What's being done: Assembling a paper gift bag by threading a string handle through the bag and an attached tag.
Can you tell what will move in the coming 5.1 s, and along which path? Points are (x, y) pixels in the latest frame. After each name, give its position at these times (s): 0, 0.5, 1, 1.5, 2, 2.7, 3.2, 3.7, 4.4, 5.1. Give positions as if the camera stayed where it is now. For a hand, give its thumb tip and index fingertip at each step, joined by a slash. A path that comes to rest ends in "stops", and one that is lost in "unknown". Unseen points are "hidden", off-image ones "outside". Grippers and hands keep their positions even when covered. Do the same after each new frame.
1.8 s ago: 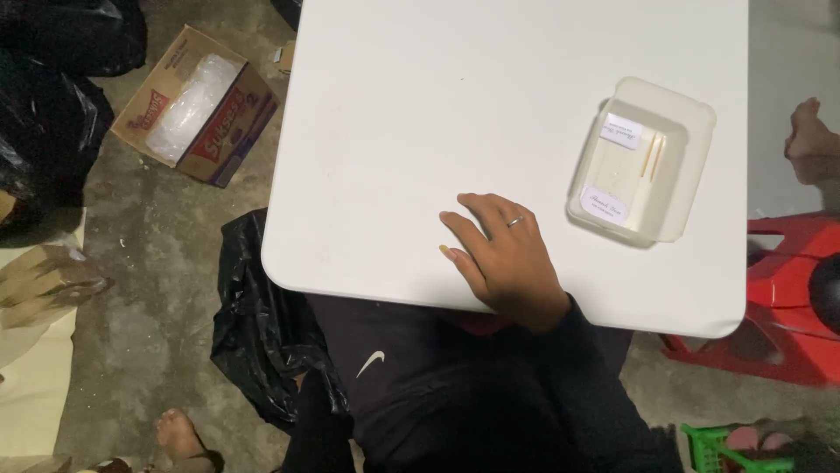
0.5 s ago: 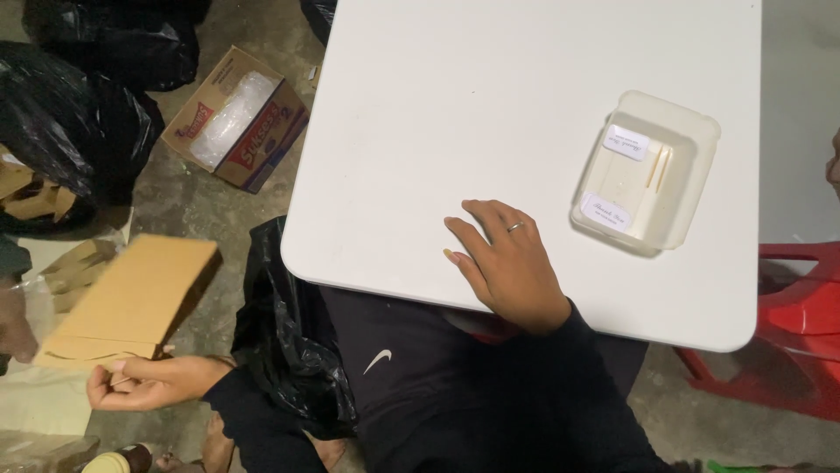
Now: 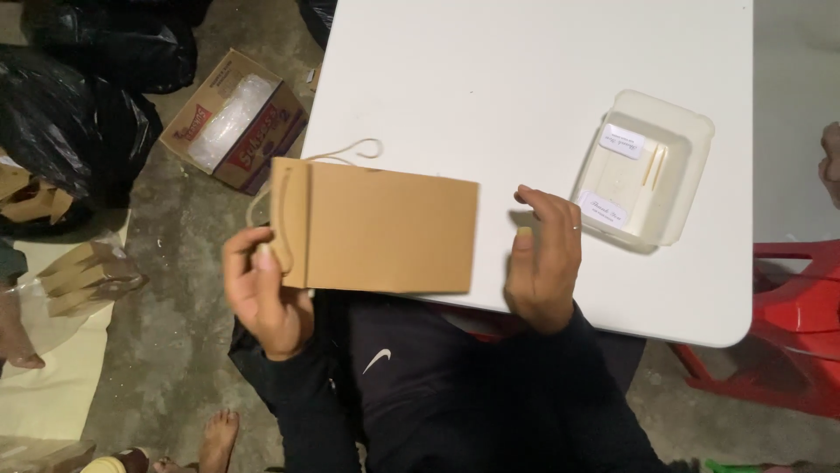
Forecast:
brown paper gift bag with window: (377, 227) (429, 303) (457, 302) (433, 273) (418, 193) (418, 192) (423, 184) (423, 178) (429, 172) (430, 172)
twine string handle: (282, 210) (399, 224) (445, 218) (413, 273) (485, 274) (461, 234) (423, 283) (412, 317) (514, 271) (490, 253)
left hand: (255, 256)/(257, 243) (351, 218)/(373, 204) (387, 211)/(412, 212) (390, 259)/(352, 229) (463, 271)/(462, 278) (445, 292)/(436, 259) (453, 268)/(446, 260) (452, 264)/(444, 253) (484, 295)/(444, 286) (566, 337)/(558, 291)
right hand: (527, 232)/(517, 191) (485, 252)/(486, 214) (482, 255)/(501, 203) (539, 271)/(542, 193) (548, 239)/(524, 204) (495, 230)/(487, 243) (440, 280)/(443, 279) (446, 331)/(453, 338) (615, 258)/(625, 278) (519, 304)/(545, 320)

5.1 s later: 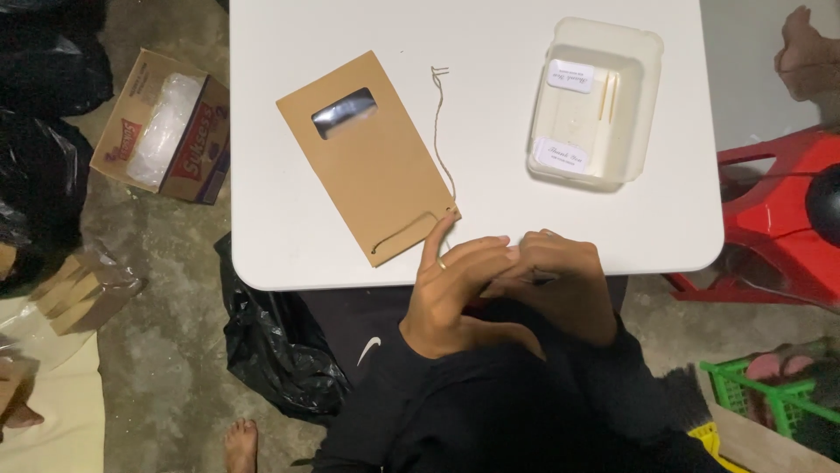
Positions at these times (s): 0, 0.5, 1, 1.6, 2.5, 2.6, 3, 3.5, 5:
twine string handle: (444, 236) (440, 245) (441, 239) (437, 230) (430, 228) (429, 227) (429, 223) (431, 220) (439, 238)
white thank-you tag: (562, 156) (562, 156) (562, 156) (555, 153) (565, 154) (568, 138) (523, 254) (491, 262) (494, 254)
left hand: (537, 309)/(520, 264) (496, 286)/(496, 287) (483, 257)/(477, 267) (475, 252)/(470, 263) (468, 250)/(463, 260) (463, 249)/(461, 259) (458, 245)/(458, 254) (457, 242)/(460, 250) (496, 281)/(484, 244)
right hand: (483, 285)/(513, 296) (495, 285)/(503, 290) (576, 169)/(578, 167) (558, 168)/(565, 138) (566, 148)/(575, 141) (577, 142)/(582, 133) (530, 234)/(516, 227) (497, 245)/(485, 243) (484, 258)/(484, 263)

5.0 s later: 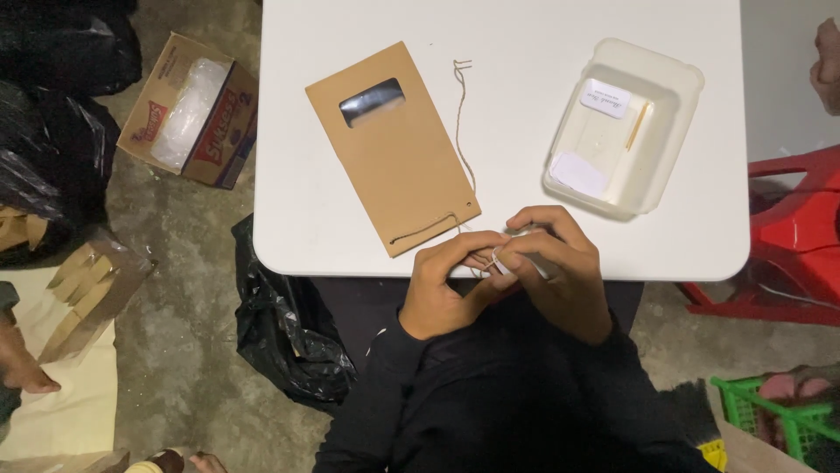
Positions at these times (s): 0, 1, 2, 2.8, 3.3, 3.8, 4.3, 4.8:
twine string handle: (459, 231) (491, 283) (500, 280) (492, 243) (437, 235) (464, 224) (458, 215) (461, 218)
white thank-you tag: (514, 250) (448, 233) (386, 225) (376, 215) (376, 215) (376, 215) (376, 215) (369, 211)
left hand: (516, 277)/(505, 240) (464, 239)/(465, 234) (426, 264)/(421, 233) (512, 340)/(492, 264) (470, 266)/(480, 265) (457, 226)/(457, 226) (458, 211)/(448, 219) (457, 213)/(452, 220)
right hand: (503, 254)/(503, 259) (569, 322)/(560, 324) (668, 334)/(593, 305) (513, 272)/(516, 279) (504, 252)/(510, 254) (479, 222)/(476, 222) (492, 217)/(478, 209) (494, 218)/(480, 211)

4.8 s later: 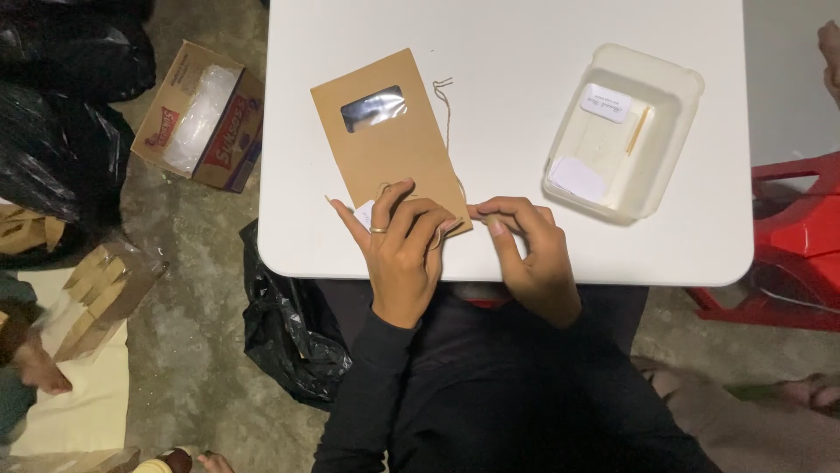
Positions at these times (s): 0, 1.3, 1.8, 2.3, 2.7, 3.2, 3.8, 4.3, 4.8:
brown paper gift bag with window: (391, 154) (388, 157) (392, 166) (391, 168) (379, 174) (413, 160) stops
twine string handle: (459, 219) (453, 222) (456, 231) (460, 242) (485, 247) (508, 238) (504, 254) (484, 242) (484, 237)
white thank-you tag: (366, 213) (360, 216) (357, 227) (351, 231) (330, 227) (389, 222) (385, 221) stops
left hand: (456, 215)/(451, 221) (450, 231)/(450, 220) (445, 243)/(451, 235) (444, 250)/(447, 242) (413, 253)/(422, 259) (442, 259)/(431, 257) (487, 243)/(475, 218) (478, 248)/(463, 224) (492, 253)/(468, 210)
right hand: (492, 220)/(478, 213) (473, 237)/(468, 222) (465, 242)/(466, 224) (479, 241)/(476, 227) (585, 231)/(589, 223) (588, 254)/(614, 245) (563, 256)/(560, 253) (496, 247)/(499, 237) (499, 249)/(487, 222)

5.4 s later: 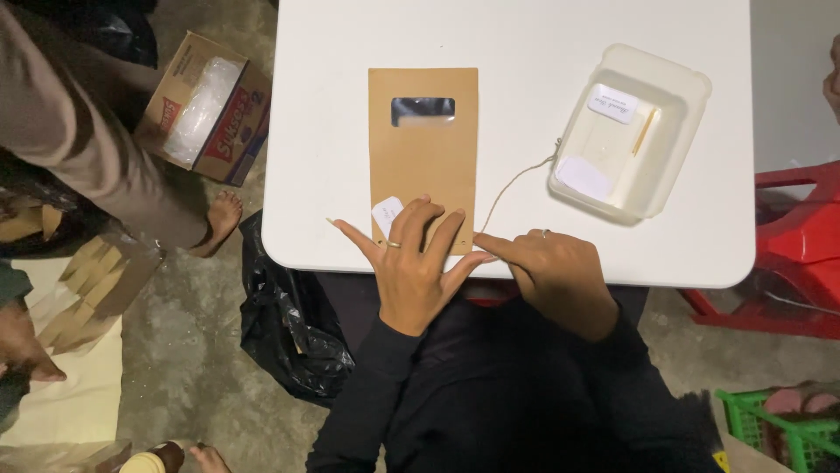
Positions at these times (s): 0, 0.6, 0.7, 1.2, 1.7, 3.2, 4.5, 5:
brown paper gift bag with window: (423, 160) (407, 157) (404, 155) (390, 151) stops
twine string handle: (483, 233) (460, 239) (456, 238) (460, 237) (462, 242) (497, 264) stops
white thank-you tag: (388, 215) (355, 202) (349, 201) (334, 196) stops
left hand: (492, 246)/(463, 213) (443, 249)/(440, 243) (438, 249)/(433, 244) (421, 245)/(416, 246) (421, 244)/(413, 247) (490, 261)/(487, 263) (487, 260)/(493, 259) (490, 264)/(497, 262)
right hand: (504, 255)/(484, 237) (481, 242)/(479, 221) (482, 241)/(481, 223) (501, 236)/(509, 233) (511, 252)/(519, 249) (517, 270)/(535, 250) (490, 289)/(505, 264) (500, 276)/(508, 263)

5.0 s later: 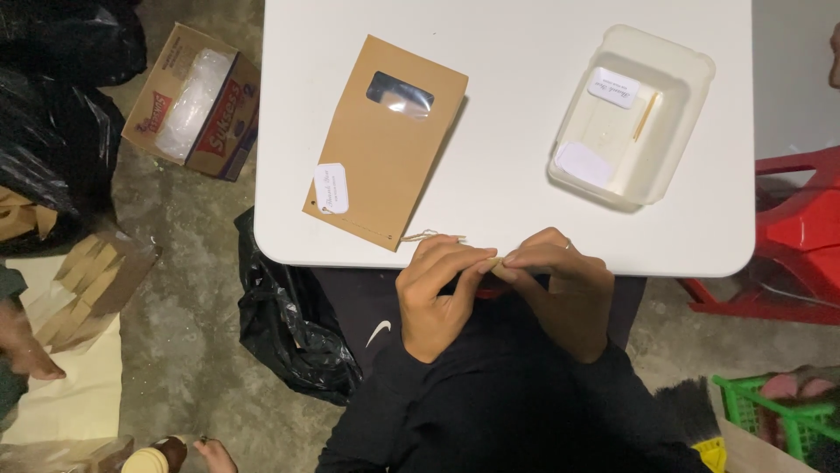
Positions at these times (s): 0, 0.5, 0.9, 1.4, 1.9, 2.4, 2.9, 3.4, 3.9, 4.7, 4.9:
twine string handle: (496, 261) (500, 271) (505, 274) (516, 264) (518, 255) (464, 247) (460, 244) (526, 279) (479, 239) (497, 263) (497, 267)
left hand: (488, 258)/(495, 256) (492, 264)/(501, 272) (497, 270)/(504, 273) (475, 261)/(466, 254) (519, 289)/(487, 223) (533, 269)/(527, 277) (530, 275)/(519, 293) (521, 276)/(520, 289) (470, 239)/(481, 250) (496, 253)/(504, 277) (494, 255)/(501, 279)
right hand: (499, 270)/(507, 257) (499, 270)/(498, 272) (506, 269)/(511, 277) (564, 262)/(568, 267) (562, 261)/(567, 268) (543, 266)/(548, 273) (530, 272)/(530, 279) (545, 273)/(544, 279) (502, 249)/(506, 259) (484, 276)/(491, 268) (488, 274)/(489, 266)

